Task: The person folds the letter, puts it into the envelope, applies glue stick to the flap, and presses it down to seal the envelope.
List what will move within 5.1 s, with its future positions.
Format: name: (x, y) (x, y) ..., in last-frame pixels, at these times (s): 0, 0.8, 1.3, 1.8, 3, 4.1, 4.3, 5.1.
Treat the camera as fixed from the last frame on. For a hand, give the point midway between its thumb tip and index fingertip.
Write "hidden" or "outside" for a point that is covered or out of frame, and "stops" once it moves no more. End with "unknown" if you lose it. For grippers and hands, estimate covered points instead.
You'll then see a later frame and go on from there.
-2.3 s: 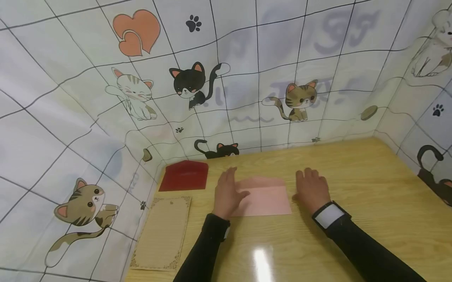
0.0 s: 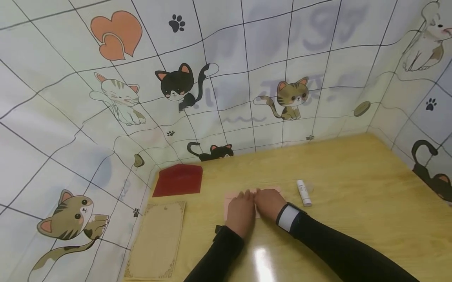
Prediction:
white glue stick: (304, 193) (304, 193) (304, 193) (304, 193) hidden (287, 210) (283, 211) (270, 203)
pink envelope: (254, 202) (256, 202) (257, 202) (255, 198) (247, 169) stops
left hand: (255, 200) (258, 202) (259, 200) (252, 218) (253, 208) (254, 211) (253, 213) (275, 200)
right hand: (260, 198) (264, 201) (266, 200) (276, 214) (303, 192) (296, 218) (291, 221) (274, 214)

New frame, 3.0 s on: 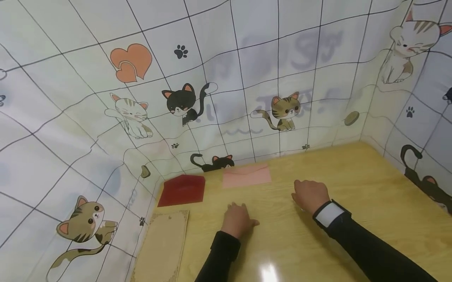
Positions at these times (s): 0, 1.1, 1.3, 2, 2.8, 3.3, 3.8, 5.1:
white glue stick: hidden (284, 215) (281, 216) (267, 207) (256, 206) (261, 202) (261, 206) (266, 213)
clear glue stick cap: (307, 193) (307, 193) (307, 193) (307, 193) (307, 193) (276, 194) (267, 200) hidden
left hand: (253, 214) (253, 217) (253, 218) (272, 204) (263, 203) (267, 202) (269, 206) (271, 218)
right hand: (298, 197) (293, 221) (288, 225) (271, 217) (304, 193) (277, 197) (271, 199) (278, 211)

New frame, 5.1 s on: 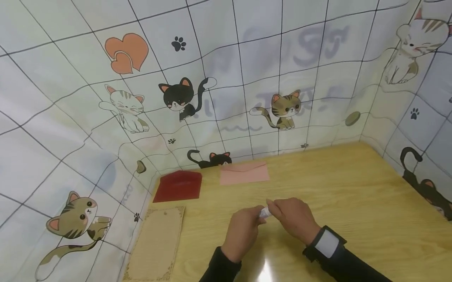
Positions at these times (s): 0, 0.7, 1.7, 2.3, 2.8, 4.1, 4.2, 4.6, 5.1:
white glue stick: (264, 213) (271, 205) hidden (317, 198) stops
tan letter paper: (155, 244) (155, 244) (159, 241) (199, 248) (258, 205) (247, 224) (247, 223) (246, 216) (245, 212)
left hand: (269, 218) (263, 217) (152, 235) (187, 230) (238, 200) (252, 209) (250, 208) (230, 201) (240, 203)
right hand: (276, 210) (273, 200) (295, 198) (271, 233) (279, 203) (255, 209) (254, 210) (271, 210) (259, 214)

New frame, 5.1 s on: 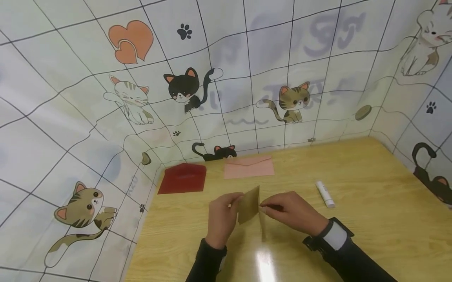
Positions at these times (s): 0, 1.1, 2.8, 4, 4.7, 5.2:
tan letter paper: (251, 207) (256, 215) (272, 229) (251, 229) (274, 173) (259, 184)
red envelope: (183, 179) (183, 179) (196, 205) hidden (245, 200) (242, 193)
left hand: (245, 197) (245, 199) (194, 199) unknown
right hand: (265, 210) (269, 202) (286, 224) (268, 227) (284, 190) (270, 196)

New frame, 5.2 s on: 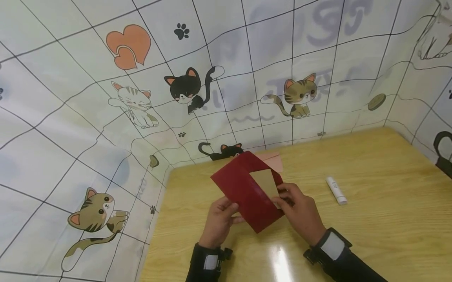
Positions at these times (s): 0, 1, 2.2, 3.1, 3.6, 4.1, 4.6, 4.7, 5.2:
white glue stick: (336, 190) (336, 190) (336, 190) (336, 190) (310, 197) (279, 205) (271, 219) (270, 225) (269, 232)
red envelope: (249, 193) (257, 198) (266, 199) (271, 206) (263, 203) stops
left hand: (246, 200) (251, 209) (237, 212) (257, 224) (256, 219) (280, 216) (280, 221) (281, 227) (280, 234)
right hand: (277, 196) (273, 206) (296, 197) (299, 200) unknown

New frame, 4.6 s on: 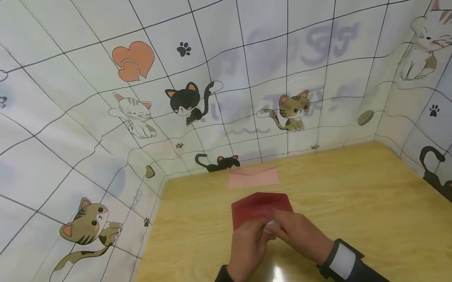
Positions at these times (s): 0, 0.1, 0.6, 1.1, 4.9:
white glue stick: (269, 229) (268, 235) (266, 242) (252, 231) (258, 209)
clear glue stick cap: hidden hidden hidden (291, 209) (316, 204)
left hand: (277, 232) (278, 238) (277, 244) (262, 233) (258, 211)
right hand: (274, 229) (272, 237) (271, 237) (287, 211) (265, 209)

